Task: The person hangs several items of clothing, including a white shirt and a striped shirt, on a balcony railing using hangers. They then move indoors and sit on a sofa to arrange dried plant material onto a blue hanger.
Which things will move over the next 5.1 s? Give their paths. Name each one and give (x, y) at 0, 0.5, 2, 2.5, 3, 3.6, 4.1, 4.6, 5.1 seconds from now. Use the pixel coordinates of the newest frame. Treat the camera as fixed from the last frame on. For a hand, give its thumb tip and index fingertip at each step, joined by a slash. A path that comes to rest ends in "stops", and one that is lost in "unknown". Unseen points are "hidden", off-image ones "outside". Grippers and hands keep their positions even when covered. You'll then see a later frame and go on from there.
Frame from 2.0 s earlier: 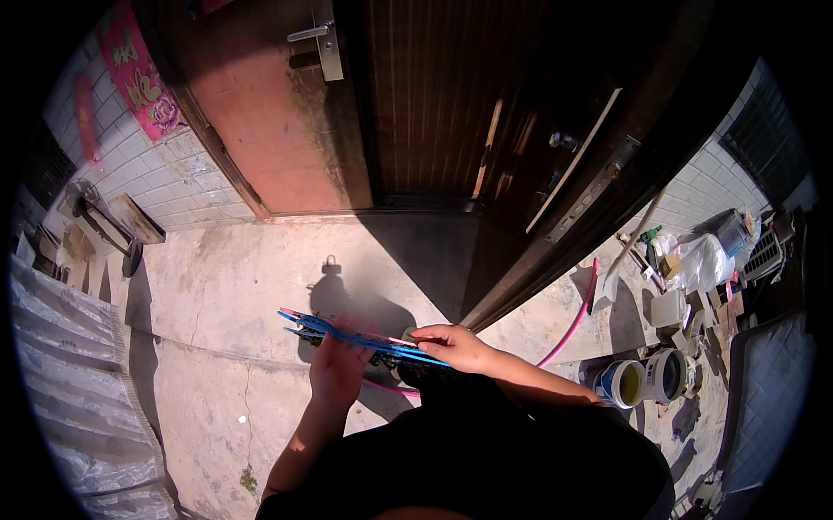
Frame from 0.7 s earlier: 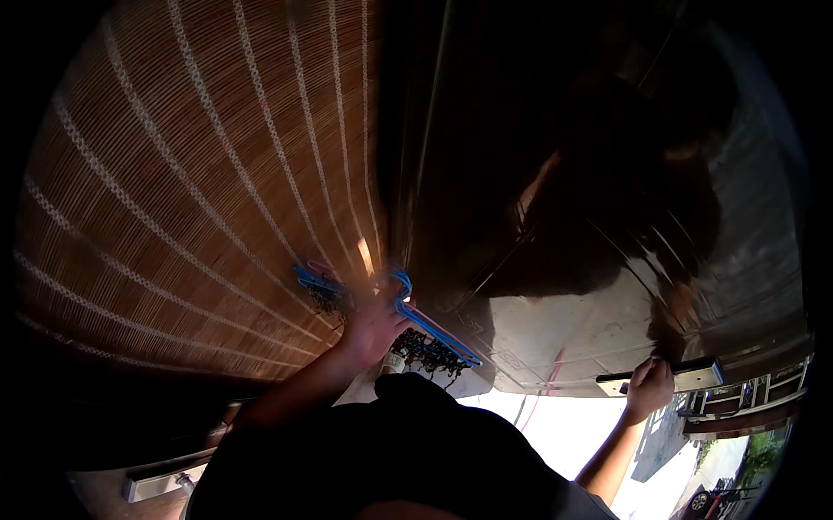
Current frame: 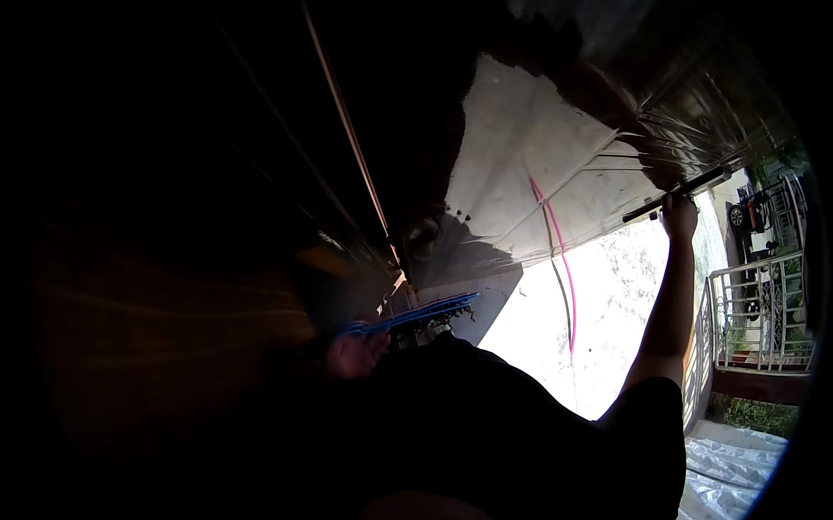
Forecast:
light blue hanger draped with dried beans: (406, 318) (336, 218) hidden outside outside outside outside (211, 4) (197, 8)
pink and blue hanger pair with dried beans: (406, 313) (340, 214) (397, 6) outside outside outside outside (208, 4) (198, 7)
dark glossy door: (553, 130) (581, 179) hidden (671, 131) outside hidden hidden hidden hidden
left hand: (345, 331)/(365, 314) (275, 186)/(303, 187) (419, 5)/(435, 19) outside outside outside (224, 14)/(233, 16) (185, 35)/(189, 38) (169, 50)/(173, 52)
right hand: (668, 194)/(668, 203) (679, 219)/(685, 240) (674, 135)/(693, 150) (679, 88)/(691, 93) outside outside outside outside outside

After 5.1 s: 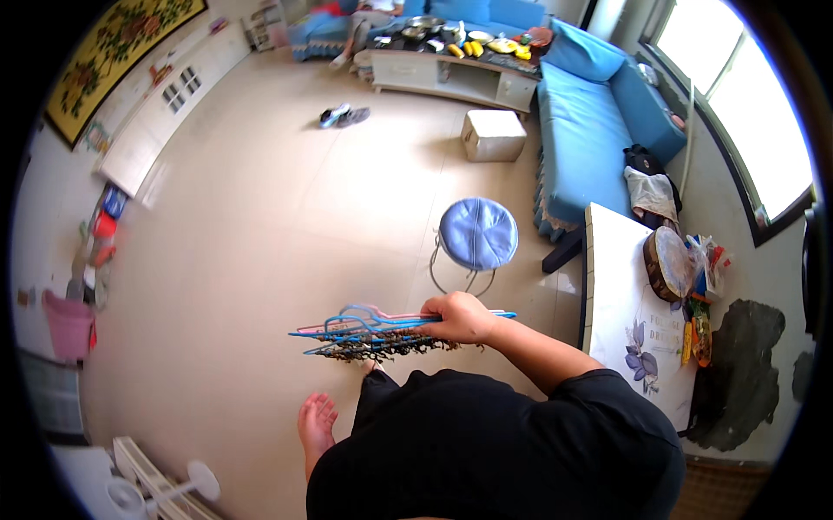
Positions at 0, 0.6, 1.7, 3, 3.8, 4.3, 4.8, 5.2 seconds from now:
light blue hanger draped with dried beans: (388, 335) (436, 172) (533, 102) (568, 75) (533, 37) (546, 46) (561, 61) (558, 63)
pink and blue hanger pair with dried beans: (388, 325) (440, 161) (541, 101) (570, 74) (531, 35) (546, 46) (561, 59) (557, 61)
left hand: (312, 399)/(317, 391) (316, 183)/(325, 184) (448, 66)/(452, 71) (529, 58)/(532, 63) (511, 43)/(508, 45) (537, 48)/(537, 45) (550, 50)/(548, 49) (549, 54)/(546, 52)
right hand: (424, 331)/(431, 320) (452, 185)/(461, 194) (541, 106)/(542, 111) (585, 79)/(588, 82) (552, 40)/(553, 42) (557, 46)/(556, 45) (599, 53)/(602, 50) (647, 78)/(656, 77)

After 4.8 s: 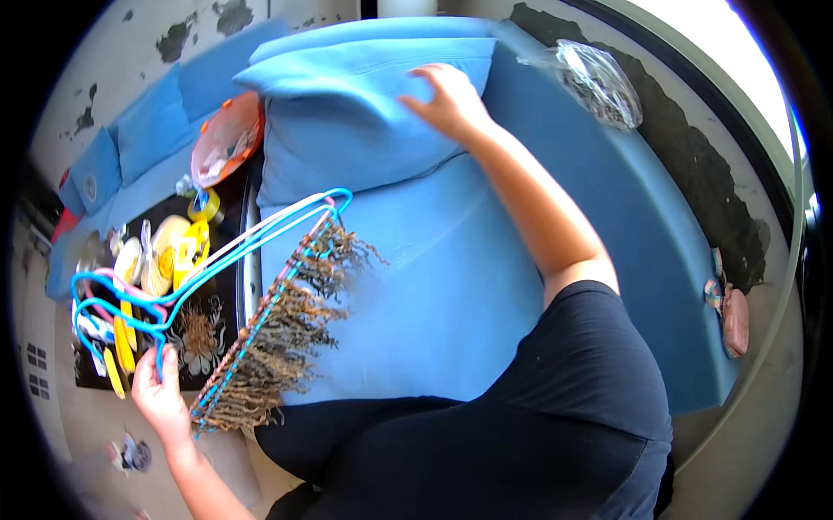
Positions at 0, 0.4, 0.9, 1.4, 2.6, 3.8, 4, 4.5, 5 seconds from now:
light blue hanger draped with dried beans: (241, 309) (243, 308) (196, 351) (193, 363) (218, 340) (331, 167) (351, 162) (341, 176) (341, 176)
pink and blue hanger pair with dried beans: (237, 302) (239, 300) (190, 343) (188, 356) (211, 337) (331, 163) (352, 158) (326, 179) (326, 179)
clear plastic bag of dried beans: (596, 84) (599, 69) (492, 65) (374, 264) (386, 280) (386, 280) (386, 280) (386, 280) (386, 224)
left hand: (164, 356)/(159, 346) (175, 377)/(166, 367) (150, 429)/(142, 422) (147, 431)/(139, 427) (165, 405)/(149, 399) (251, 409)/(239, 400) (261, 426)/(250, 419) outside outside
right hand: (402, 99)/(414, 74) (597, 100)/(622, 85) (527, 104)/(533, 95) (434, 250)/(425, 241) (419, 231)/(421, 200) (373, 153)/(383, 159) (398, 155)/(405, 153) (405, 320)/(363, 281) (385, 183)/(381, 173)

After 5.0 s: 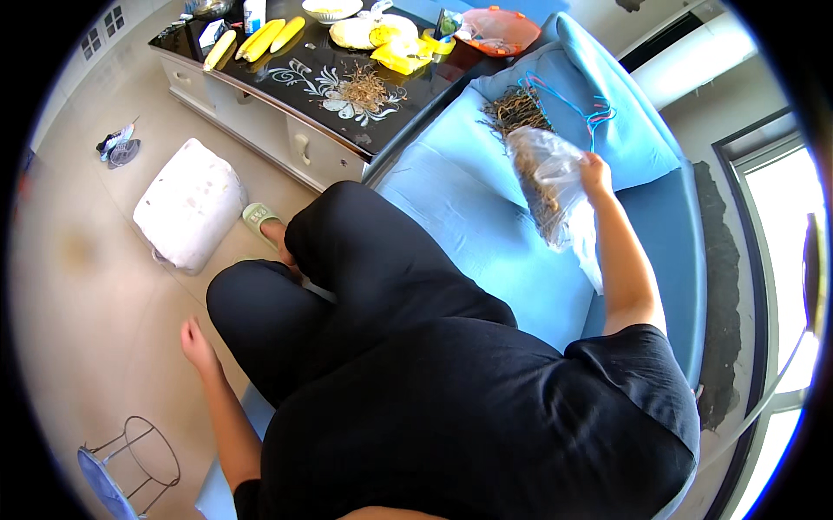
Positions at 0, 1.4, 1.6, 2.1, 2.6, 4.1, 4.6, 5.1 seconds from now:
light blue hanger draped with dried beans: (553, 112) (553, 112) (553, 112) (553, 112) (553, 112) (620, 132) (624, 145) (612, 165)
clear plastic bag of dried beans: (552, 188) (499, 158) (502, 162) (519, 176) (507, 192) (510, 175) stops
left hand: (192, 316)/(194, 315) (406, 163)/(405, 160) (388, 84)/(386, 70) (492, 176)/(485, 160) (486, 207)/(469, 191) (498, 175)/(498, 157) (535, 92)/(541, 87) (557, 97)/(556, 84)
right hand: (582, 164)/(583, 157) (519, 180)/(510, 156) (533, 189)/(528, 159) (562, 172)/(567, 167) (532, 215)/(541, 206) (658, 180)/(652, 182) (682, 217)/(676, 216) (665, 255)/(658, 252)

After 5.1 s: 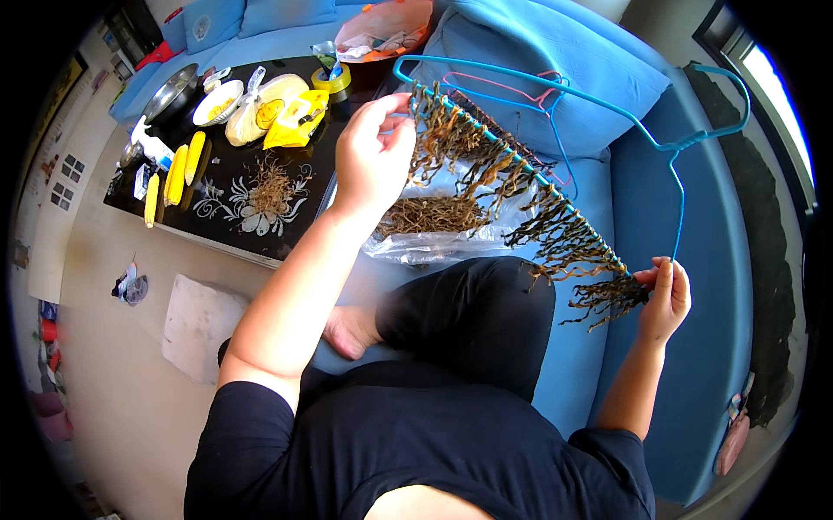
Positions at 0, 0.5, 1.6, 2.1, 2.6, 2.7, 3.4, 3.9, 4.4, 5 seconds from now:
light blue hanger draped with dried beans: (547, 169) (517, 185) (504, 197) (498, 196) (508, 197) (508, 198) (510, 213) (535, 173) (527, 170) (518, 177)
handful of dried bean strands: hidden hidden (397, 151) (394, 152) (395, 136) (396, 141) (352, 113) (400, 140) (396, 140) (403, 148)
left hand: (416, 122)/(409, 102) (381, 137)/(377, 130) (398, 154)/(387, 151) (385, 142)/(376, 139) (399, 141)/(393, 137) (403, 151)/(397, 147) (345, 113)/(349, 110) (434, 151)/(414, 127) (431, 146)/(425, 137) (434, 154)/(426, 145)
right hand: (667, 263)/(657, 260) (649, 287)/(640, 282) (634, 287)/(628, 281) (628, 289)/(623, 281) (628, 284)/(622, 278) (628, 283)/(622, 278) (619, 279)/(618, 270) (646, 275)/(640, 267) (642, 274)/(636, 266) (635, 275)/(629, 267)

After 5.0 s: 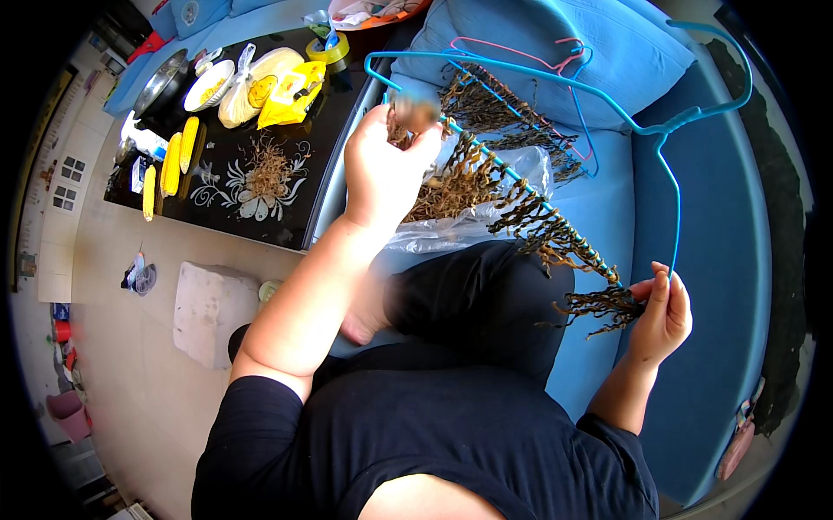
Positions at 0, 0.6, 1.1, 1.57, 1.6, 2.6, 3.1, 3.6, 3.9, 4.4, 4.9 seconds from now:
light blue hanger draped with dried beans: (536, 156) (535, 176) (535, 191) (539, 195) (539, 196) (540, 190) (543, 191) (559, 179) (563, 176) (570, 175) (565, 181)
handful of dried bean strands: (401, 125) (403, 130) (416, 143) (423, 150) (423, 150) (414, 143) (399, 148) (368, 130) (357, 131) (443, 122) (440, 117)
left hand: (438, 130)/(427, 121) (430, 144)/(421, 137) (436, 164)/(428, 155) (432, 156)/(417, 149) (431, 156)/(416, 150) (426, 143)/(410, 141) (420, 130)/(427, 135) (392, 111)/(391, 109) (289, 74)/(327, 92) (478, 130)/(465, 128) (467, 115)/(462, 122)
right hand: (662, 273)/(656, 263) (660, 270)/(668, 254) (661, 269)/(670, 252) (661, 265)/(668, 251) (661, 265)/(668, 251) (658, 265)/(665, 250) (661, 263)/(666, 250) (671, 261)/(675, 249) stops

